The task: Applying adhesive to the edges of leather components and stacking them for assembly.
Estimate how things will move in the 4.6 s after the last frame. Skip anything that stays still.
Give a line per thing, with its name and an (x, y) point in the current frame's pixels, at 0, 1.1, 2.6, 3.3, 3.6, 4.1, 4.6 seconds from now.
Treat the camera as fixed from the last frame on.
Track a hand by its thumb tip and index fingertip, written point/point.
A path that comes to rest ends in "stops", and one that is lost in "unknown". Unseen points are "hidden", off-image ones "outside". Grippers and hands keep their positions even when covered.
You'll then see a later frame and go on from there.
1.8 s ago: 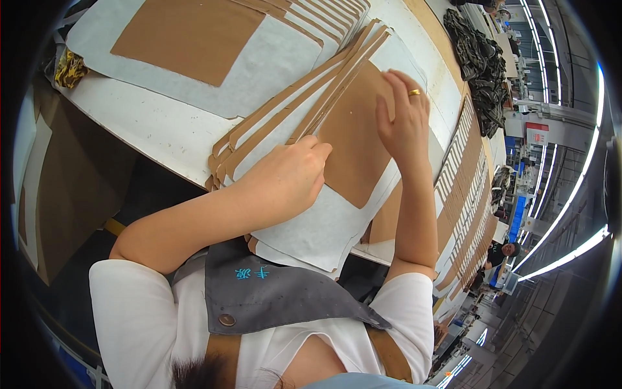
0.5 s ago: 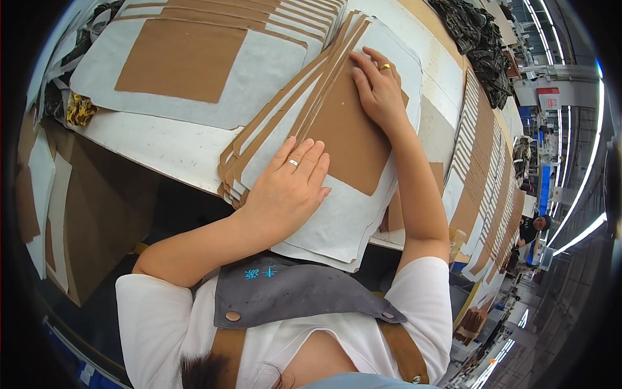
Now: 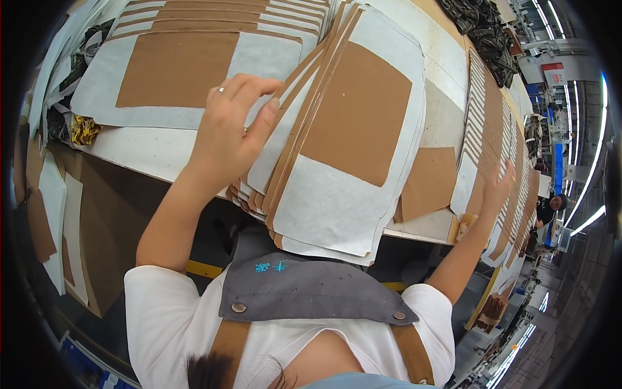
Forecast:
glue squeeze bottle: (466, 224) (442, 113) (514, 156) (430, 14) (407, 1) outside outside
left hand: (272, 107)/(279, 90) (293, 117)/(313, 116) (271, 82)/(281, 72) (299, 124)/(318, 121) (301, 128)/(321, 124) stops
right hand: (495, 164)/(505, 162) (419, 105)/(443, 93) (481, 113)/(462, 107) (437, 30)/(424, 35) (419, 17)/(424, 26) (411, 11)/(424, 18) (409, 20)/(419, 24)

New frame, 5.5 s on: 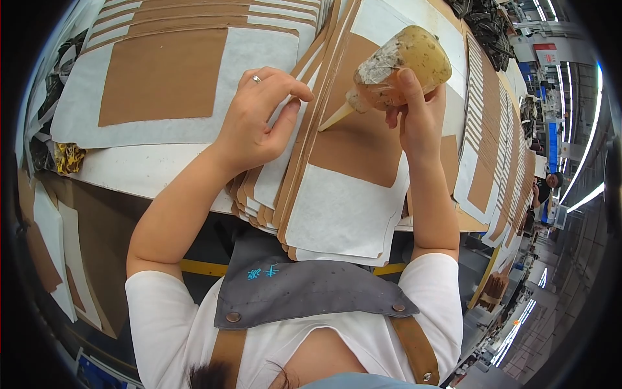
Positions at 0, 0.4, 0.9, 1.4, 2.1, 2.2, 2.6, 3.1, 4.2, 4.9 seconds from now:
glue squeeze bottle: (398, 71) (387, 98) (420, 45) (403, 74) (488, 134) (483, 139) (468, 145) (443, 148) (446, 179) (483, 176)
yellow leopard-print rag: (68, 158) (68, 158) (68, 158) (68, 158) (65, 164) (76, 154) (310, 135) (363, 156) (352, 217) (35, 148)
left hand: (288, 101)/(306, 100) (289, 100)/(306, 97) (287, 99)/(305, 98) (264, 75)/(278, 66) (67, 160)/(55, 162) (69, 160)/(61, 151) (299, 144)/(295, 98) (338, 166)/(347, 128) (368, 214)/(358, 215) unknown
right hand: (404, 68)/(407, 59) (402, 92)/(398, 79) (429, 40)/(432, 41) (433, 68)/(411, 63) (502, 145)/(481, 115) (500, 149)/(475, 116) (482, 161)/(450, 116) (449, 158)/(422, 132) (457, 198)/(440, 155) (491, 185)/(480, 169)

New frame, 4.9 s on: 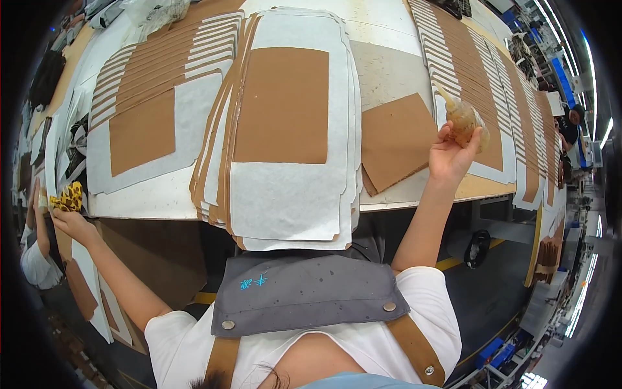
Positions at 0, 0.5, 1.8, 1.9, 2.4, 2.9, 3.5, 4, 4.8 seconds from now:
glue squeeze bottle: (464, 122) (455, 96) (382, 53) stops
yellow leopard-print rag: (68, 198) (95, 179) (93, 185) stops
white-backed leather panel with brown patch: (283, 111) (283, 111) (292, 108) (289, 109) (392, 2) (519, 76) (477, 156) (471, 151) (485, 147)
left hand: (57, 206)/(56, 202) (89, 178)/(70, 195) (135, 174)/(125, 153) (136, 174)/(127, 152) (215, 136)/(161, 81) (442, 91)/(408, 73) (436, 138)/(439, 104) (430, 136)/(433, 125) (406, 174)/(405, 166)
right hand: (480, 129)/(464, 118) (472, 90)/(452, 89) (301, 25)/(304, 19) (303, 22)/(305, 15) unknown

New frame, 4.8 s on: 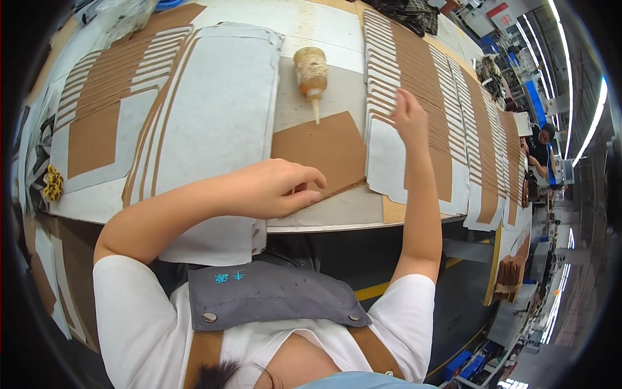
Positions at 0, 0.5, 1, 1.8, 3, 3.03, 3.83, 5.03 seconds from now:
glue squeeze bottle: (311, 73) (326, 67) (260, 15) (227, 0) (207, 16) (205, 17) (188, 41) (139, 143)
left hand: (314, 197)/(319, 188) (174, 175)/(184, 160) (181, 144)/(186, 126) (182, 152)/(188, 124) (182, 152)/(187, 123) unknown
right hand: (398, 97)/(399, 92) (336, 59)/(335, 74) (303, 2)/(292, 12) outside outside/(237, 6) outside/(236, 8) (219, 23)/(230, 35) (177, 126)/(207, 113)

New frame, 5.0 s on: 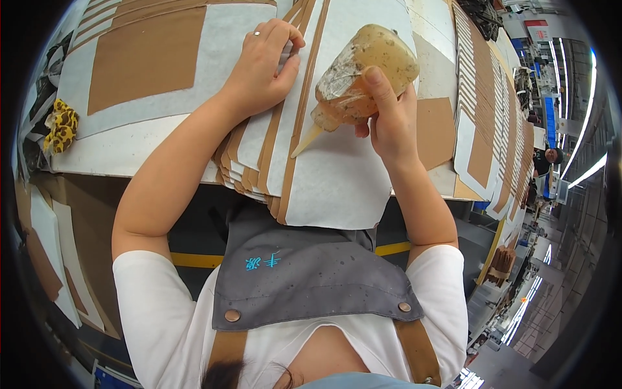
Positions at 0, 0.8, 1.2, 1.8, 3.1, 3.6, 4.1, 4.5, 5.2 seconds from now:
glue squeeze bottle: (363, 78) (352, 183) (329, 221) outside outside outside outside (397, 35) (364, 157)
left hand: (290, 59)/(298, 44) (263, 204)/(281, 205) (253, 195)/(285, 201) (253, 199)/(276, 204) (262, 205)/(248, 223) (262, 206)/(249, 222) (262, 206)/(252, 221) (263, 205)/(252, 222) (262, 204)/(274, 215)
right hand: (367, 68)/(366, 61) (375, 123)/(375, 91) (347, 184)/(373, 123) outside outside outside outside (393, 25)/(380, 26) (360, 145)/(367, 100)

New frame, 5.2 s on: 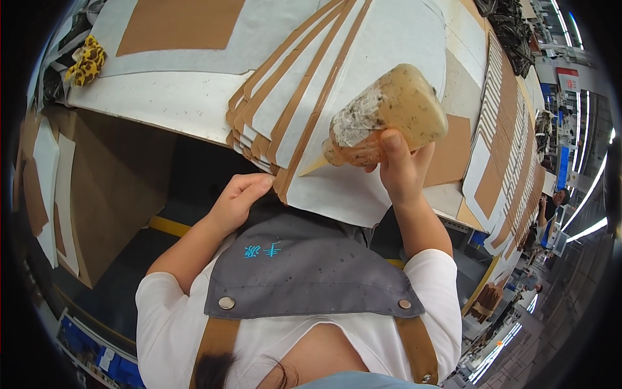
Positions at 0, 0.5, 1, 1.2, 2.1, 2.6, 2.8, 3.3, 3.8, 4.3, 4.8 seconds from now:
glue squeeze bottle: (386, 119) (364, 166) (472, 196) (470, 202) (477, 207) (477, 207) hidden hidden hidden hidden hidden
brown leather patch: (447, 151) (447, 151) (447, 151) (447, 151) (476, 145) (483, 162) (424, 100) (382, 80) (383, 82) (384, 82) (378, 83)
left hand: (266, 180)/(276, 194) (265, 179)/(285, 186) (200, 128)/(229, 143) (293, 126)/(303, 142) (369, 159)/(378, 157) (401, 176)/(422, 97) (359, 161)/(368, 97) (336, 125)/(345, 99) (332, 120)/(341, 95) (333, 120)/(340, 96) (338, 124)/(341, 104)
right hand: (377, 133)/(391, 96) (398, 145)/(377, 112) (471, 183)/(479, 177) (460, 189)/(477, 183) (484, 151)/(483, 150) (542, 141)/(532, 101) (471, 54)/(463, 50) (406, 40)/(404, 43) (404, 43)/(405, 41) (401, 46)/(403, 38) (403, 51)/(407, 31)

